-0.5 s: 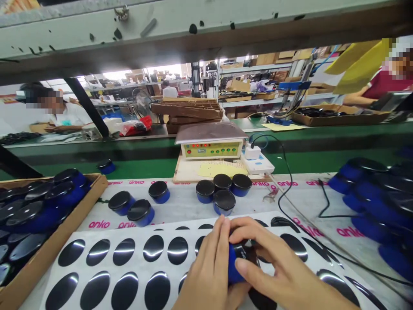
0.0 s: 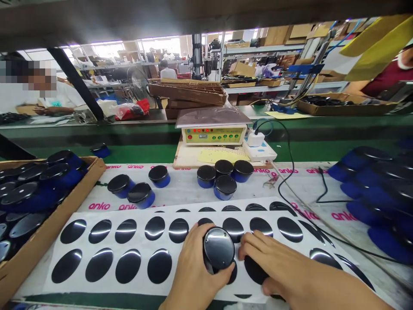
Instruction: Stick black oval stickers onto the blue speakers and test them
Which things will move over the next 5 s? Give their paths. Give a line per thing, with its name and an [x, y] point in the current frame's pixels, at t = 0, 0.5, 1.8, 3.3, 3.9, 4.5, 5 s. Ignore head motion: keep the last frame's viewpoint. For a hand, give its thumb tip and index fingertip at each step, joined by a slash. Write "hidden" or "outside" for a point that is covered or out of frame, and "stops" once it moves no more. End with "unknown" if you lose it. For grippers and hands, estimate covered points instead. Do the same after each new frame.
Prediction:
blue speaker with black top: [219, 249] [219, 248] [214, 244] [155, 145] [129, 145] stops
blue speaker with black top: [243, 171] [243, 171] [243, 171] [265, 212] [206, 239] [208, 240] [205, 238]
black oval sticker: [256, 269] [278, 254] [213, 241] hidden [129, 143] stops
black oval sticker: [233, 229] [233, 229] [233, 229] [233, 229] [229, 232] [245, 234] [205, 236]
left hand: [221, 259]/[211, 226] [230, 272]/[213, 224] [231, 268]/[214, 225] [174, 130]/[172, 131] [214, 246]/[198, 211] [216, 252]/[200, 213] [217, 254]/[201, 213]
right hand: [276, 286]/[242, 265] [284, 254]/[293, 253] [227, 232]/[234, 248] [255, 208]/[250, 210] [247, 238]/[223, 233] [254, 236]/[248, 232] [217, 225]/[225, 241]

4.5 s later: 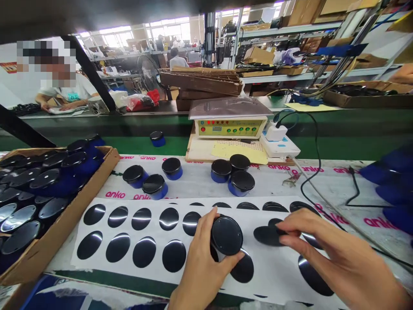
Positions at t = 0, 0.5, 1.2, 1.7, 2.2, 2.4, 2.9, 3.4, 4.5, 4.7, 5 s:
blue speaker with black top: [226, 237] [223, 235] [223, 234] [189, 170] [188, 124] [144, 144] stops
blue speaker with black top: [241, 183] [241, 183] [241, 183] [241, 183] [241, 183] [241, 183] [243, 185] [211, 227] [228, 242] [230, 247] [231, 247]
black oval sticker: [269, 235] [224, 233] [222, 232] [191, 167] [189, 123] [143, 140] stops
black oval sticker: [242, 267] [242, 267] [242, 267] [242, 267] [242, 267] [242, 267] [242, 267] [242, 267] [265, 270] [236, 247] [232, 246]
left hand: [232, 249]/[216, 209] [233, 251]/[216, 208] [232, 247]/[217, 208] [197, 180]/[199, 156] [194, 142]/[192, 131] [224, 181]/[229, 159] [224, 183]/[226, 162] [223, 236]/[208, 202] [235, 258]/[222, 219] [242, 269]/[227, 222] [244, 268]/[228, 222]
right hand: [278, 238]/[272, 233] [237, 223]/[243, 239] [234, 223]/[241, 237] [277, 218]/[281, 226] [253, 277]/[230, 253] [248, 233]/[237, 213] [242, 188]/[235, 174] [244, 273]/[236, 232] [264, 253]/[273, 252] [246, 229]/[255, 245] [241, 228]/[252, 247]

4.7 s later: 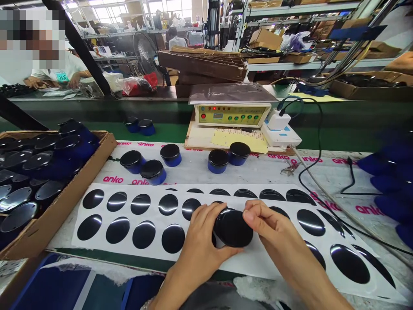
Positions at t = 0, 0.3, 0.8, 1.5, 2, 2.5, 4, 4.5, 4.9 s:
blue speaker with black top: [227, 228] [229, 229] [229, 228] [231, 228] [182, 109] [163, 122] stops
blue speaker with black top: [239, 153] [239, 153] [239, 153] [239, 153] [239, 153] [237, 152] [256, 171] [267, 179] [261, 229]
blue speaker with black top: [218, 160] [218, 160] [218, 160] [218, 160] [218, 160] [218, 160] [232, 199] [225, 187] [231, 171]
black oval sticker: [234, 227] [230, 227] [229, 226] [232, 225] [183, 106] [161, 118] stops
left hand: [238, 248]/[225, 207] [240, 247]/[226, 206] [239, 246]/[226, 206] [235, 239]/[235, 207] [186, 130]/[183, 110] [218, 146]/[219, 131] [233, 215]/[243, 186] [230, 196]/[234, 173] [257, 234]/[248, 185]
right hand: [244, 211]/[252, 227] [239, 211]/[248, 229] [237, 211]/[244, 225] [268, 203]/[267, 210] [281, 211]/[274, 205] [234, 161]/[227, 146] [249, 169]/[242, 168] [257, 176]/[251, 171] [275, 223]/[274, 209]

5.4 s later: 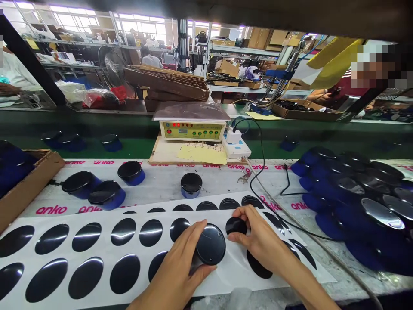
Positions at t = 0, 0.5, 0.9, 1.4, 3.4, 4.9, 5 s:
blue speaker with black top: [209, 245] [210, 243] [208, 244] [206, 243] [132, 141] stops
blue speaker with black top: [191, 185] [191, 185] [191, 185] [191, 185] [192, 186] [215, 234] [215, 234]
black oval sticker: [236, 227] [252, 241] [209, 241] [206, 241] [131, 137] stops
black oval sticker: [259, 263] [259, 263] [259, 263] [259, 263] [259, 263] [277, 264] [265, 257]
left hand: [206, 262]/[206, 222] [214, 266]/[202, 218] [215, 268]/[203, 222] [217, 268]/[205, 222] [199, 203]/[204, 184] [216, 249]/[221, 223] [216, 252]/[215, 212]
right hand: [233, 230]/[235, 220] [259, 235]/[265, 235] [219, 227]/[225, 242] [218, 231]/[224, 243] [256, 262]/[252, 240] [279, 268]/[290, 271] unknown

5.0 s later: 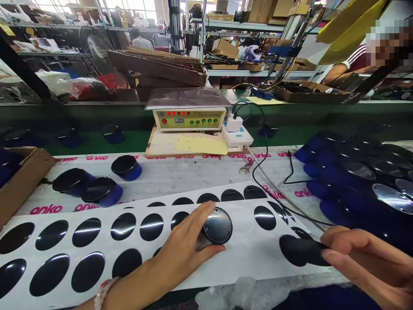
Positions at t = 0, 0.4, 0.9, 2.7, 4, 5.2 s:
blue speaker with black top: [216, 227] [211, 226] [208, 226] [122, 139] [109, 138] [109, 138]
blue speaker with black top: [127, 167] [127, 167] [127, 167] [127, 167] [209, 243] [207, 242]
black oval sticker: [270, 249] [218, 227] [209, 223] hidden [107, 134] [107, 134]
black oval sticker: [265, 218] [265, 218] [265, 218] [264, 218] hidden [206, 240]
left hand: [218, 245]/[216, 206] [220, 249]/[210, 198] [219, 250]/[211, 201] [141, 133]/[136, 128] [212, 261]/[205, 218] [216, 262]/[198, 214]

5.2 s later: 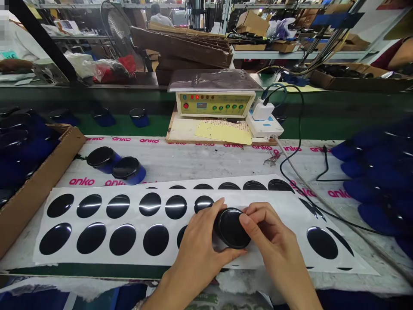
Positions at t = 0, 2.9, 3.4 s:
blue speaker with black top: [232, 229] [152, 114] [152, 114]
blue speaker with black top: [128, 171] [227, 236] [227, 237]
black oval sticker: [234, 227] [151, 110] [151, 110]
black oval sticker: [321, 243] [321, 243] [347, 250]
left hand: [238, 249]/[223, 201] [230, 246]/[227, 207] [230, 245]/[228, 209]

